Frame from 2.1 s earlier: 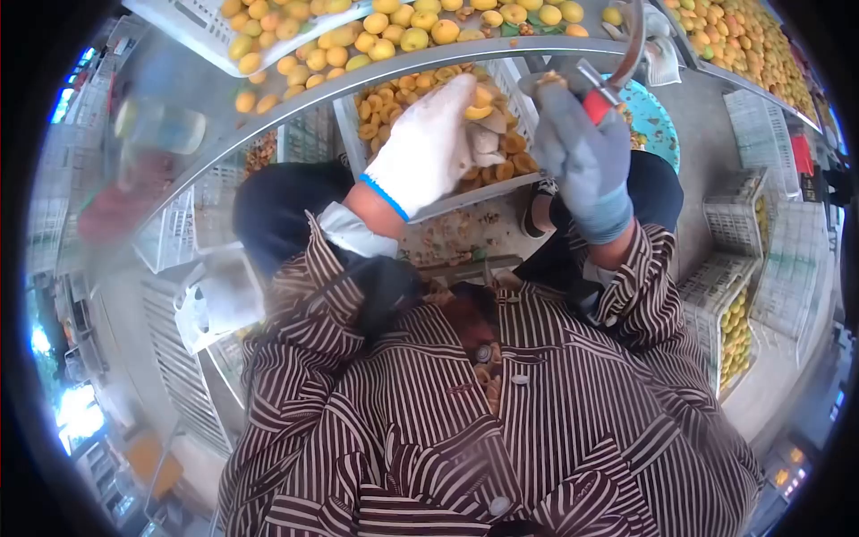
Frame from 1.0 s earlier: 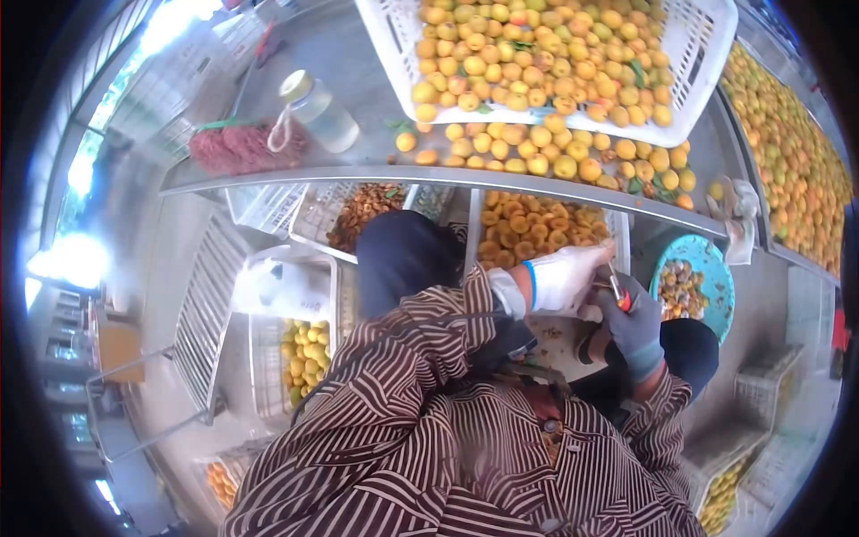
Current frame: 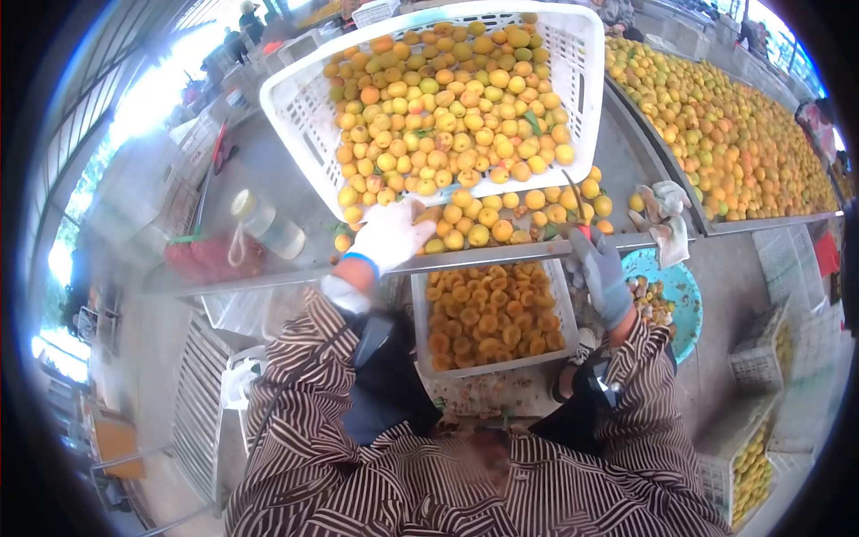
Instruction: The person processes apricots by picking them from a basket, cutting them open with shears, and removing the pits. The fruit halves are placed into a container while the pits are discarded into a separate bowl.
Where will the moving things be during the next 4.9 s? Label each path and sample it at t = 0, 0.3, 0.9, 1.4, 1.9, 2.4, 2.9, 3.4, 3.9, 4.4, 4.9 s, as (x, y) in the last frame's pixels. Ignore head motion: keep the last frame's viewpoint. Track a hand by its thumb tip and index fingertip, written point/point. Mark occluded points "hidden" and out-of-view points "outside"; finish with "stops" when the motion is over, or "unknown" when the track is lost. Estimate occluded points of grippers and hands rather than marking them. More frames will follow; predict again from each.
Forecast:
curved knife with red handle: (584, 226) (595, 219) (584, 225) (584, 212) (574, 203) (564, 212) (554, 223) (531, 223) (505, 230) (498, 216) (493, 229)
yellow apricot: hidden hidden hidden hidden hidden hidden (364, 185) (450, 199) (458, 193) (456, 215) (463, 224)
left hand: (429, 227)/(419, 213) (457, 186)/(444, 173) (473, 185)/(466, 171) (351, 206)/(350, 205) (328, 191)/(328, 183) (359, 200)/(346, 191) (348, 174)/(381, 180) (461, 213)/(460, 184) (464, 197)/(469, 187) (465, 224)/(466, 208) (476, 240)/(471, 216)
right hand: (572, 233)/(567, 236) (581, 228)/(578, 229) (571, 232)/(573, 228) (571, 224)/(566, 227) (562, 212)/(561, 217) (553, 223)/(553, 226) (542, 232)/(545, 236) (523, 237)/(516, 235) (494, 243)/(499, 250) (485, 229)/(490, 224) (490, 241)/(493, 231)

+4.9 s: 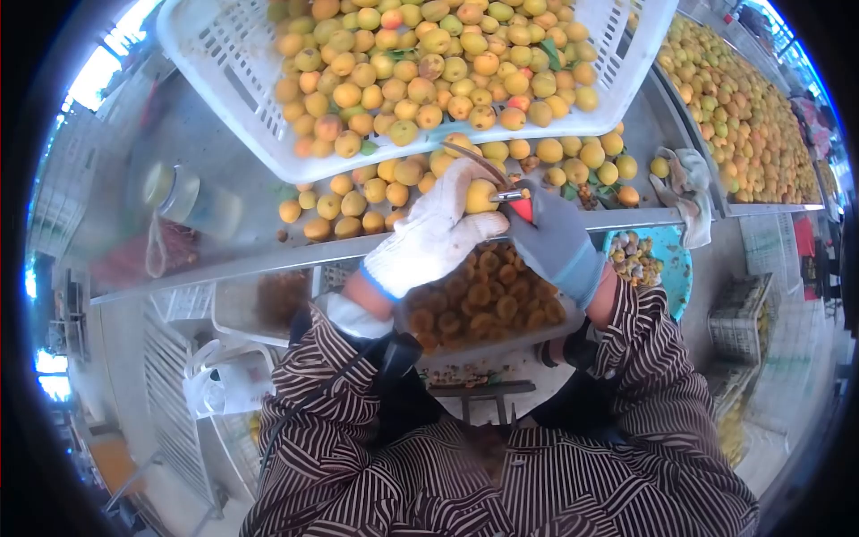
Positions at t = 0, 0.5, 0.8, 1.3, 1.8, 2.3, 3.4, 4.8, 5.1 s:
curved knife with red handle: (514, 197) (529, 195) (523, 191) (549, 198) (547, 210) (535, 220) (519, 220) (518, 215) (538, 218)
yellow apricot: (481, 196) (490, 192) (491, 192) (468, 156) (459, 167) (470, 163) (461, 162) (506, 176) (486, 159)
left hand: (503, 224)/(490, 183) (515, 219)/(490, 182) (513, 213)/(496, 177) (468, 159)/(487, 135) (481, 183)/(473, 162) (467, 170)/(473, 151) (479, 171)/(477, 147) (483, 164)/(499, 165) (478, 152)/(496, 160)
right hand: (510, 215)/(512, 199) (515, 211)/(520, 181) (509, 221)/(505, 206) (528, 216)/(523, 218) (521, 224)/(519, 226) (510, 233)/(518, 245) (502, 263)/(500, 235) (502, 241)/(506, 234) (511, 226)/(509, 212)

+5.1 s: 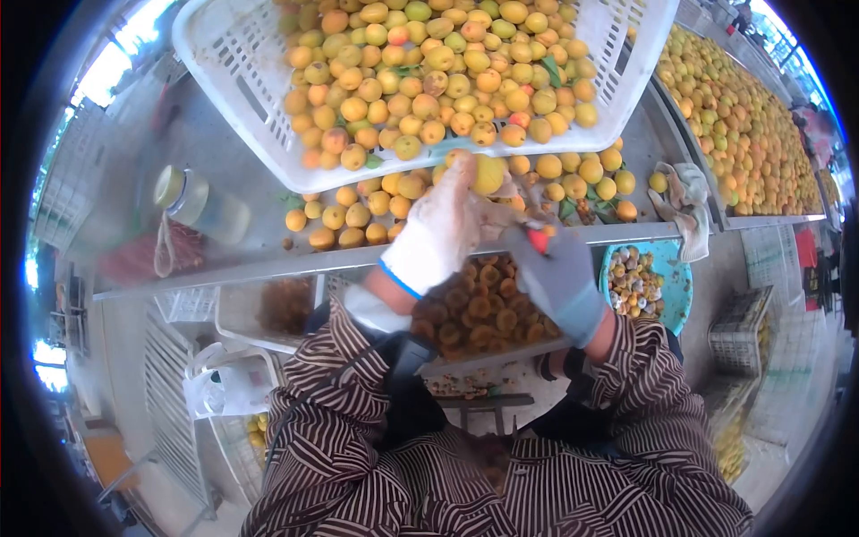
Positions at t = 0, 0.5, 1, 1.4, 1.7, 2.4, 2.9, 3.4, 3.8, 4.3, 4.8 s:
curved knife with red handle: (534, 232) (527, 209) (538, 192) (538, 184) (528, 212) (557, 167) (561, 165) (659, 156) (654, 157) (635, 153) (633, 168)
yellow apricot: (485, 175) (500, 206) (502, 203) (504, 201) (506, 199) (517, 180) (511, 203) (532, 227) (547, 219) (544, 210) (528, 241)
left hand: (476, 168)/(495, 175) (479, 181)/(496, 201) (494, 183)/(495, 152) (504, 182)/(500, 152) (498, 219)/(497, 178) (497, 172)/(498, 141) (489, 173)/(514, 186) (516, 243)/(530, 202) (544, 210)/(538, 206) (540, 226)/(538, 209) (522, 207)/(537, 218)
right hand: (508, 239)/(507, 226) (495, 218)/(494, 195) (512, 195)/(497, 206) (527, 188)/(509, 216) (495, 212)/(504, 180) (545, 164)/(536, 188) (535, 168)/(519, 172) (635, 141)/(591, 145) (626, 139)/(589, 151) (599, 147)/(577, 149) (590, 159)/(572, 183)

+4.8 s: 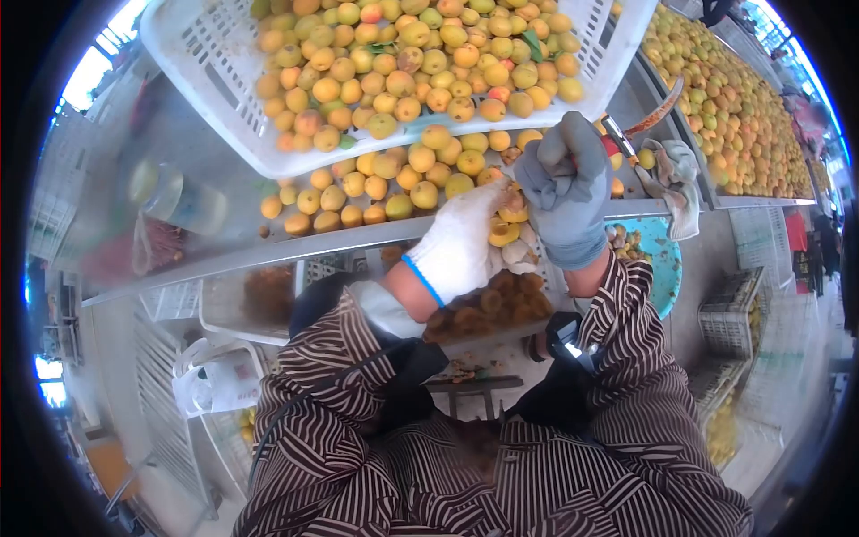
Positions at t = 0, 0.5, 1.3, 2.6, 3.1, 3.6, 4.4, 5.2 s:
curved knife with red handle: (619, 137) (536, 166) (657, 180) (626, 178) (517, 296) (571, 231) (600, 188) (632, 182)
yellow apricot: (509, 217) (483, 206) (530, 272) hidden hidden hidden hidden hidden
left hand: (501, 182)/(517, 193) (497, 181)/(504, 174) (533, 267)/(525, 257) (484, 210)/(476, 200) (464, 243)/(516, 278) (248, 266)/(251, 249) (518, 122)/(512, 73) (459, 58)/(450, 33)
right hand: (572, 128)/(553, 154) (505, 179)/(498, 158) (626, 170)/(623, 173) (600, 178)/(605, 179) (512, 308)/(495, 276) (551, 248)/(544, 227) (583, 191)/(587, 186) (616, 180)/(612, 175)

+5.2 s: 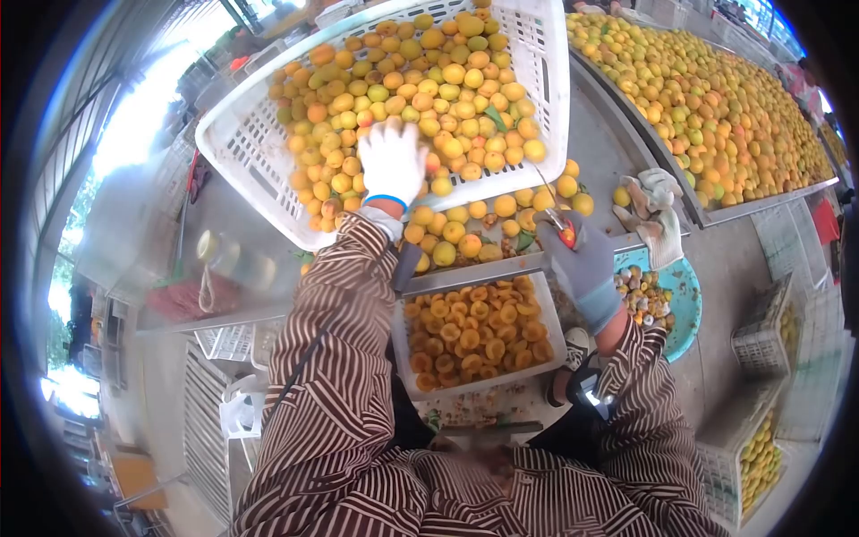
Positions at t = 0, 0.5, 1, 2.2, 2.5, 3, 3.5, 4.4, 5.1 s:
curved knife with red handle: (562, 226) (573, 220) (621, 202) (604, 207) (611, 207) (583, 226) (470, 339) (456, 362) (492, 419)
yellow apricot: hidden hidden hidden hidden hidden (510, 187) (415, 351) (404, 394) (386, 373)
left hand: (427, 149)/(416, 131) (421, 154)/(406, 134) (520, 151)/(516, 117) (543, 163)/(535, 136) (544, 160)/(528, 137) (497, 194)/(517, 171) (437, 389)/(428, 325) (429, 428)/(408, 364) (391, 395)/(410, 347)
right hand: (542, 228)/(547, 224) (552, 222)/(556, 221) (592, 197)/(585, 195) (579, 205)/(572, 204) (587, 204)/(580, 203) (566, 240)/(562, 239) (452, 358)/(467, 344) (441, 392)/(447, 383) (466, 437)/(457, 430)

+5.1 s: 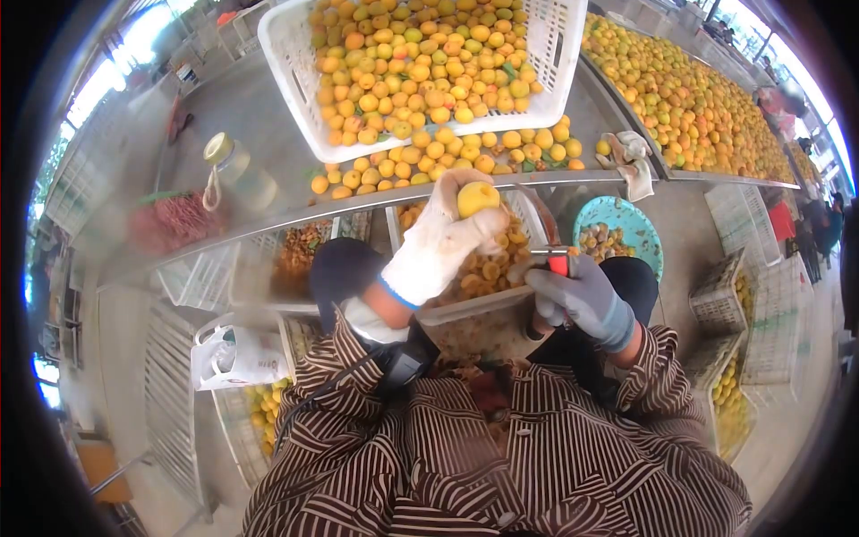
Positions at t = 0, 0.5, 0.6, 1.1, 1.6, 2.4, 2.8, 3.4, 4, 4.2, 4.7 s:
curved knife with red handle: (556, 255) (555, 267) (556, 268) (566, 268) (551, 270) (536, 272) (527, 269) (528, 265) (524, 267) (527, 267) (561, 233)
yellow apricot: (478, 200) (495, 204) (498, 207) (487, 219) (492, 221) (506, 223) (494, 225) (492, 228) (505, 228) (513, 236) (508, 249)
left hand: (493, 207)/(493, 185) (496, 216)/(495, 186) (500, 221)/(494, 185) (493, 223)/(504, 201) (492, 228)/(504, 198) (473, 209)/(521, 209) (484, 216)/(508, 210) (507, 238)/(507, 217) (494, 214)/(527, 230) (507, 244)/(504, 232) (490, 215)/(528, 241)
right hand: (534, 275)/(519, 278) (534, 276)/(527, 274) (536, 277)/(527, 275) (540, 275)/(538, 278) (531, 281)/(533, 286) (516, 282)/(524, 282) (509, 282)/(518, 287) (511, 282)/(522, 292) (503, 281)/(507, 287) (507, 279)/(513, 284) (540, 248)/(530, 225)

